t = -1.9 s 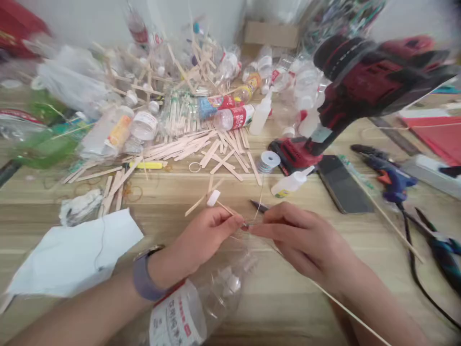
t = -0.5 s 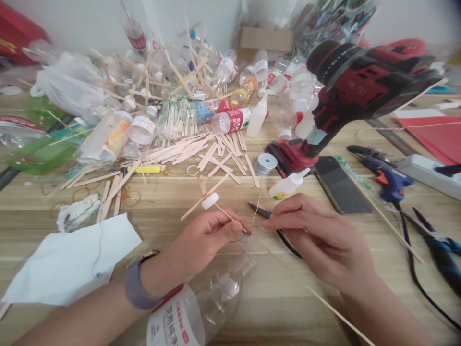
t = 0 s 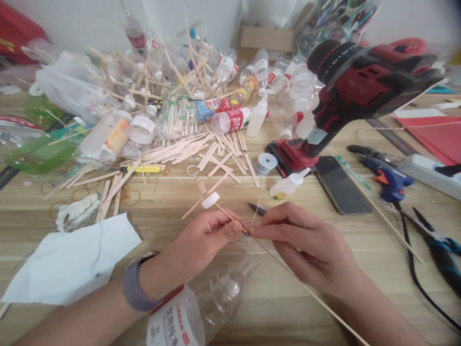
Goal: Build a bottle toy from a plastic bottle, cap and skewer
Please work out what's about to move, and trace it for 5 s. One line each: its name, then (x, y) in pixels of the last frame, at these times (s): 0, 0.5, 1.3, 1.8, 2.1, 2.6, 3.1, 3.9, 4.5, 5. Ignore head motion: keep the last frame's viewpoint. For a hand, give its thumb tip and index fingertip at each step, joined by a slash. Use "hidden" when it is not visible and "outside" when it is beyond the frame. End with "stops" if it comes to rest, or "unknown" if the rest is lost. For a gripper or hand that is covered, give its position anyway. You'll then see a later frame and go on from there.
wooden skewer with white cap and stick propeller: (255, 239) (254, 240) (251, 233) (250, 233) (249, 234) (248, 233) (247, 233) (246, 230) stops
left hand: (249, 222)/(248, 238) (248, 220)/(243, 238) (244, 216)/(247, 232) (242, 215)/(245, 229) (242, 216)/(243, 230) (240, 216)/(242, 219) (241, 217)/(242, 213) (236, 214)/(238, 210) stops
right hand: (277, 231)/(250, 239) (273, 234)/(246, 239) (264, 239)/(241, 230) (260, 238)/(239, 231) (260, 240)/(238, 231) (261, 240)/(241, 233) (259, 237)/(239, 232) (256, 235)/(240, 226) (253, 241)/(237, 231) (253, 243)/(237, 236)

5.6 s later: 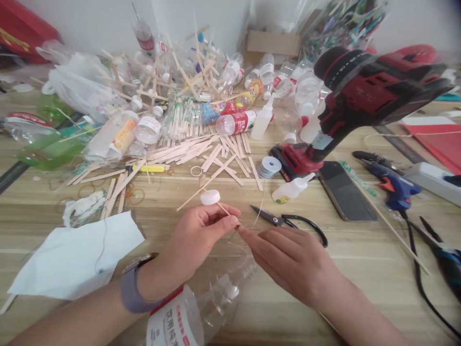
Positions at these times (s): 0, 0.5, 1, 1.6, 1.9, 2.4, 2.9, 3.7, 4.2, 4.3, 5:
wooden skewer with white cap and stick propeller: (245, 233) (246, 233) (249, 235) (251, 238) (252, 239) (251, 242) (248, 241) (251, 240) (252, 242) (251, 242) (250, 239)
thin pale string: (256, 220) (257, 220) (257, 221) (257, 221) (257, 222) (252, 234) (249, 236) (255, 225) (255, 223) stops
left hand: (240, 215)/(241, 216) (240, 218)/(242, 218) (240, 213)/(240, 213) (242, 219)/(243, 219) (244, 221)/(246, 220) (247, 228)/(250, 227) (249, 230)/(254, 232) (246, 223)/(246, 225) (248, 229)/(253, 227) (248, 228)/(252, 227) (245, 222)/(245, 220)
right hand: (256, 250)/(234, 233) (256, 250)/(239, 236) (263, 252)/(262, 258) (283, 221)/(299, 258) (256, 226)/(267, 232) (249, 235)/(260, 237) (245, 242)/(260, 240) (260, 233)/(261, 234) (262, 225)/(276, 258) (260, 224)/(271, 253) (249, 240)/(259, 258)

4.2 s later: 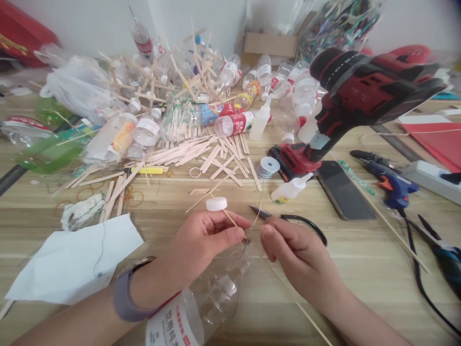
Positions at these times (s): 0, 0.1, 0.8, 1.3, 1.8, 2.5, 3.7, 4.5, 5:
left hand: (247, 230)/(252, 228) (247, 229)/(251, 227) (243, 222)/(244, 220) (244, 222)/(246, 216) (244, 223)/(246, 218) (245, 222)/(245, 219) (246, 221)/(249, 223) (248, 229)/(251, 233) (247, 224)/(250, 236)
right hand: (260, 225)/(275, 259) (258, 225)/(271, 254) (248, 241)/(259, 259) (247, 242)/(258, 262) (248, 242)/(259, 260) (245, 242)/(259, 260) (247, 244)/(258, 258) (251, 241)/(262, 260) (251, 242)/(259, 263)

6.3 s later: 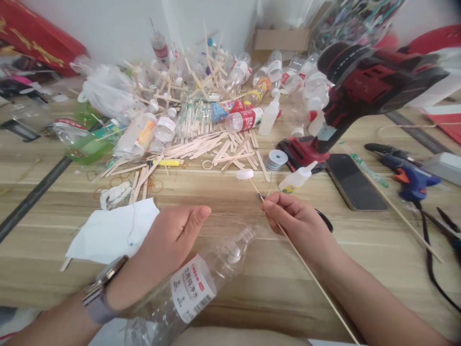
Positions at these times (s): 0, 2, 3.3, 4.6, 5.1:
wooden skewer with white cap and stick propeller: (281, 229) (237, 158) (235, 158) (203, 201) (184, 193)
clear plastic bottle with white and red label: (191, 289) (164, 283) hidden (158, 254) (169, 235)
thin pale string: (255, 215) (218, 188) (241, 207) hidden hidden
left hand: (206, 206)/(183, 234) (182, 264)/(203, 234) unknown
right hand: (261, 200)/(267, 214) (224, 133)/(236, 144) (237, 116)/(244, 132) (242, 165)/(236, 172) (224, 246)/(222, 262)

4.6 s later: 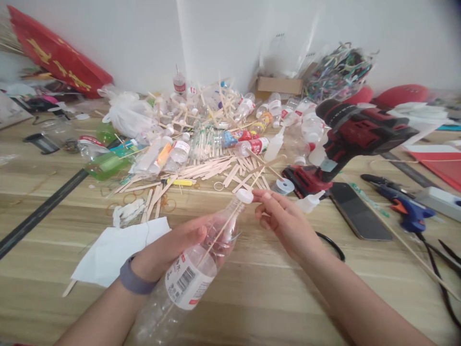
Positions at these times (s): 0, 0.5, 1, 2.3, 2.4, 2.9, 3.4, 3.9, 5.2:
wooden skewer with white cap and stick propeller: (225, 225) (205, 215) (201, 211) (226, 228) (226, 224) (228, 233) (227, 231) (219, 228) (224, 234)
clear plastic bottle with white and red label: (189, 279) (191, 258) (193, 249) (200, 278) (198, 277) (196, 275) (195, 273) (189, 274) (192, 276)
left hand: (216, 230)/(238, 230) (207, 207)/(219, 210) (202, 200)/(213, 200) (223, 243)/(238, 230) (222, 240)/(237, 229) (210, 229)/(232, 230) (205, 222)/(233, 231) (202, 225)/(230, 232) (203, 227)/(232, 234)
right hand: (260, 192)/(251, 197) (248, 273)/(245, 291) (293, 303)/(285, 290) (241, 192)/(233, 192) (245, 190)/(237, 191) (242, 192)/(234, 194) (248, 187)/(241, 192) (244, 186)/(230, 191) (247, 187)/(235, 191)

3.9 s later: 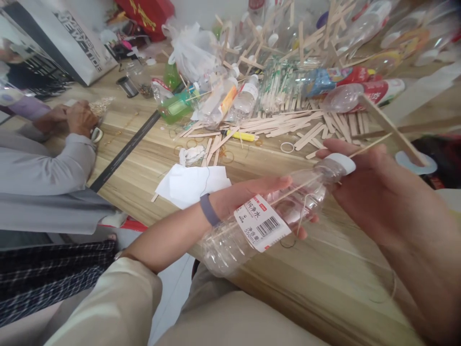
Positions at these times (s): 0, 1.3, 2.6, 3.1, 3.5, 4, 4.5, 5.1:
wooden skewer with white cap and stick propeller: (300, 188) (303, 198) (305, 201) (308, 204) (309, 202) (301, 203) (301, 199) (299, 204)
clear plastic bottle with white and red label: (259, 222) (261, 225) (263, 229) (271, 235) (270, 235) (266, 234) (265, 232) (265, 237)
left hand: (294, 177)/(320, 198) (292, 180)/(319, 200) (304, 188)/(325, 198) (315, 196)/(328, 203) (310, 194)/(330, 203) (328, 197)/(321, 209) (305, 187)/(335, 206) (314, 193)/(335, 202)
right hand: (360, 143)/(329, 147) (358, 146)/(337, 149) (362, 148)/(337, 151) (370, 151)/(332, 153) (359, 159)/(326, 153) (348, 158)/(316, 154) (349, 153)/(326, 149) (357, 152)/(339, 149)

